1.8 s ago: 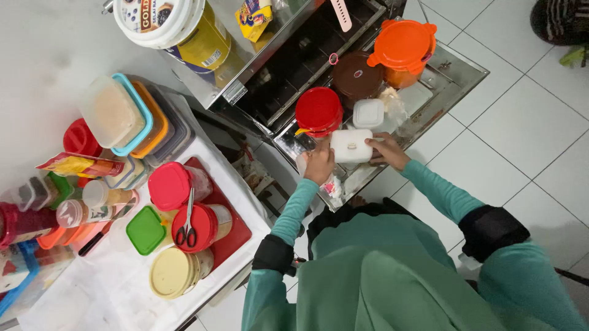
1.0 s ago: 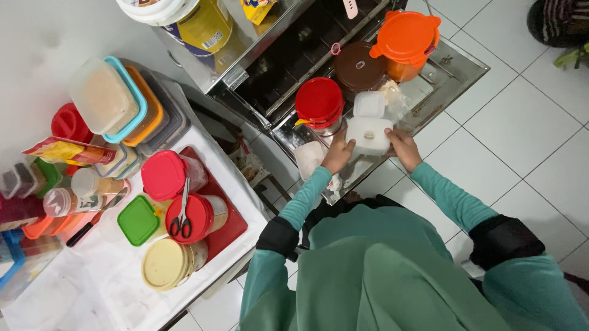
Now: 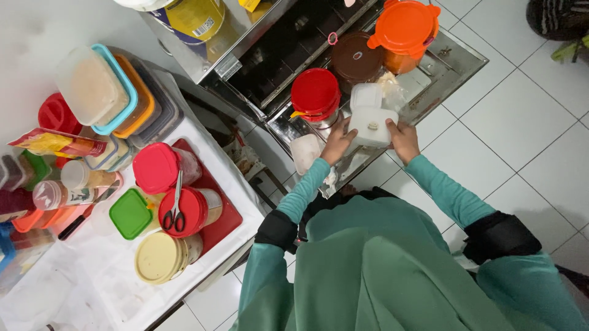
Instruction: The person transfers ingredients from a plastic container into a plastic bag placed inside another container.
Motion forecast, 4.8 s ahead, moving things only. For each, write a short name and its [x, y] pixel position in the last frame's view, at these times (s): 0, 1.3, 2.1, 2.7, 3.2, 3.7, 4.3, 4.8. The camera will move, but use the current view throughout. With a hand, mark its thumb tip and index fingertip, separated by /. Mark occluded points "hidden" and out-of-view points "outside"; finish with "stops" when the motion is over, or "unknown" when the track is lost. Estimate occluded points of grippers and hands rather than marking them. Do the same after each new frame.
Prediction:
white rectangular lidded container: [373, 127] [369, 124] [355, 127] [352, 128] [351, 125] [339, 134] stops
stack of small translucent containers: [366, 97] [366, 97] [366, 97] [368, 98] [368, 98] [388, 80] [346, 107] [344, 116]
left hand: [357, 130]/[353, 116] [352, 127]/[350, 113] [338, 118]/[333, 115] [345, 125]/[329, 117] [347, 128]/[323, 120] [344, 137]/[322, 121] [345, 123]/[330, 103] [343, 126]/[331, 105]
right hand: [388, 120]/[385, 129] [388, 120]/[386, 123] [374, 131]/[374, 129] [373, 120]/[367, 89] [370, 117]/[371, 85] [377, 101]/[403, 68] [353, 118]/[360, 92] [353, 128]/[356, 104]

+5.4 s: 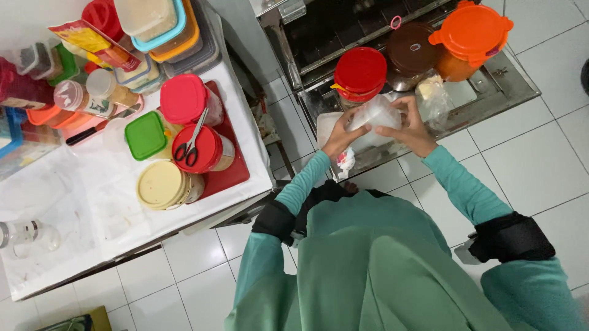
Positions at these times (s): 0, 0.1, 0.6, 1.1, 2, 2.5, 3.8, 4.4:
stack of small translucent containers: [375, 115] [368, 116] [355, 122] [358, 121] [329, 180] [289, 205] [268, 200] [271, 200]
small clear square container: hidden hidden [377, 110] [378, 105] [273, 148] [235, 180] [198, 183] [198, 183]
small clear square lid: hidden hidden hidden hidden [271, 146] [235, 178] [199, 181] [199, 181]
left hand: [369, 127]/[363, 109] [367, 128]/[361, 108] [361, 131]/[359, 112] [358, 128]/[357, 110] [322, 178]/[321, 164] [284, 203]/[285, 185] [255, 202]/[265, 181] [256, 189]/[270, 180]
right hand: [379, 131]/[394, 104] [378, 131]/[393, 104] [371, 130]/[386, 101] [373, 121]/[388, 98] [281, 162]/[281, 132] [252, 196]/[242, 172] [261, 212]/[276, 190] [255, 215]/[273, 193]

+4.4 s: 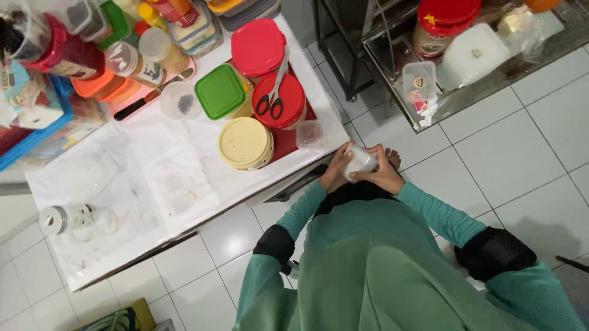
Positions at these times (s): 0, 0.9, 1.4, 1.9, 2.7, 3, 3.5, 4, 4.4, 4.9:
stack of small translucent containers: [360, 163] [517, 47] [503, 32] outside stops
clear rectangular plastic lid: hidden hidden hidden hidden hidden hidden [406, 86] [439, 106] [444, 113] [408, 58]
left hand: [349, 151]/[354, 142] [342, 162]/[348, 156] [337, 169]/[342, 163] [354, 162]/[358, 158] [367, 124]/[368, 125] [366, 122]/[365, 120] [378, 108]/[369, 108] [401, 137]/[400, 129] [396, 159]/[400, 148] [352, 156]/[352, 145]
right hand: [353, 178]/[366, 153] [472, 67]/[520, 36] [461, 64]/[499, 24] [502, 84]/[545, 65] [377, 121]/[388, 121] [364, 122]/[380, 116] [401, 102]/[396, 110] [440, 122]/[429, 121] [450, 132]/[439, 127] [413, 77]/[416, 72]

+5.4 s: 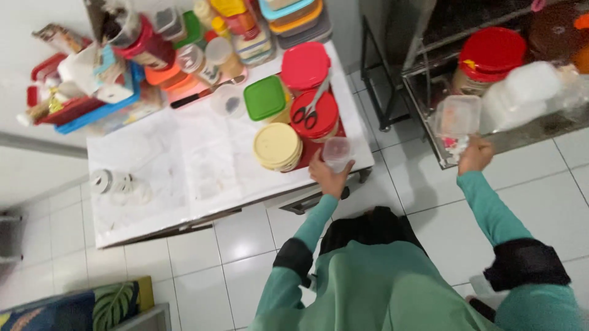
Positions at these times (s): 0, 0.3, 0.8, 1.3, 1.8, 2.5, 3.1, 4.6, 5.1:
small clear square container: [337, 153] [346, 160] [331, 207] [266, 219] [226, 211] [211, 181] [199, 167] [211, 148] [211, 148]
small clear square lid: [337, 150] [348, 156] [336, 205] [277, 214] [242, 206] [226, 179] [246, 158] stops
round clear plastic tub: [230, 102] [230, 102] [230, 102] [230, 102] [230, 102] [230, 102] [230, 102] [230, 102] [221, 119]
round clear lid: [228, 100] [228, 100] [228, 100] [228, 100] [228, 100] [228, 100] [228, 100] [228, 100] [223, 117]
left hand: [353, 161]/[319, 150] [357, 172]/[336, 149] [350, 219]/[326, 187] [280, 223]/[264, 201] [239, 217]/[229, 197] [220, 192]/[215, 168] [203, 179]/[202, 155] [188, 164]/[161, 154] [196, 162]/[193, 157]
right hand: [468, 134]/[466, 146] [406, 154]/[399, 143] [348, 218]/[323, 199] [279, 224]/[256, 205] [236, 216]/[222, 197] [215, 192]/[215, 173] [235, 163]/[240, 147] [258, 105]/[272, 95] [254, 115]/[255, 108]

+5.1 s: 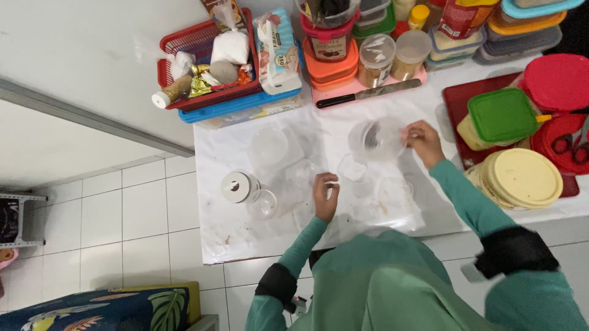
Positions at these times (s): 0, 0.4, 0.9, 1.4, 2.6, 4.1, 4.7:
round clear plastic tub: [379, 140] [380, 216] [379, 224] [374, 226] [373, 223] [338, 157] [342, 154]
round clear lid: [386, 138] [381, 218] [380, 226] [376, 227] [374, 223] [418, 164] [419, 161]
left hand: [338, 185]/[336, 178] [372, 187]/[384, 188] [375, 199]/[386, 205] [366, 200]/[380, 196] [364, 211]/[379, 204] [331, 156]/[330, 139] [344, 165]/[341, 138]
right hand: [406, 138]/[410, 130] [386, 195]/[382, 187] [381, 225]/[386, 203] [379, 224]/[383, 205] [381, 226]/[374, 221] [404, 174]/[434, 148] [349, 178]/[364, 143]

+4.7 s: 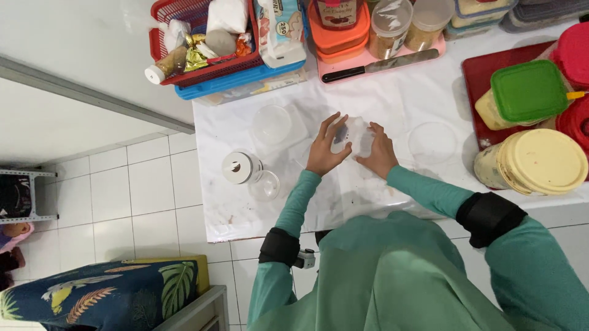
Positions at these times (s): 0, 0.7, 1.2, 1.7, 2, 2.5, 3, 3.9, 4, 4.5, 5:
small clear square container: [363, 144] [364, 146] [367, 149] [366, 151] [367, 151] [367, 151] [367, 151] [370, 155] [371, 155] [371, 162] [373, 166]
small clear square lid: [397, 171] [397, 171] [397, 171] [397, 171] [397, 171] [398, 154] [373, 145] [375, 153] [375, 153] [374, 160] [375, 164]
round clear plastic tub: [348, 134] [360, 137] [361, 141] [338, 122] [348, 121] stops
left hand: [350, 146]/[348, 118] [359, 160]/[357, 117] [357, 166]/[367, 131] [326, 123]/[312, 107] [334, 118]/[322, 109] [341, 116]/[314, 108] [351, 154]/[350, 150] [361, 157]/[361, 143] [362, 157]/[360, 140] [382, 174]/[367, 144] [381, 177]/[369, 146]
right hand: [355, 159]/[371, 122] [353, 158]/[370, 120] [355, 158]/[364, 127] [363, 169]/[386, 127] [388, 180]/[402, 138] [387, 172]/[403, 139] [363, 164]/[383, 141] [379, 159]/[388, 150] [380, 159]/[391, 152] [384, 163]/[389, 165] [380, 155]/[377, 155]

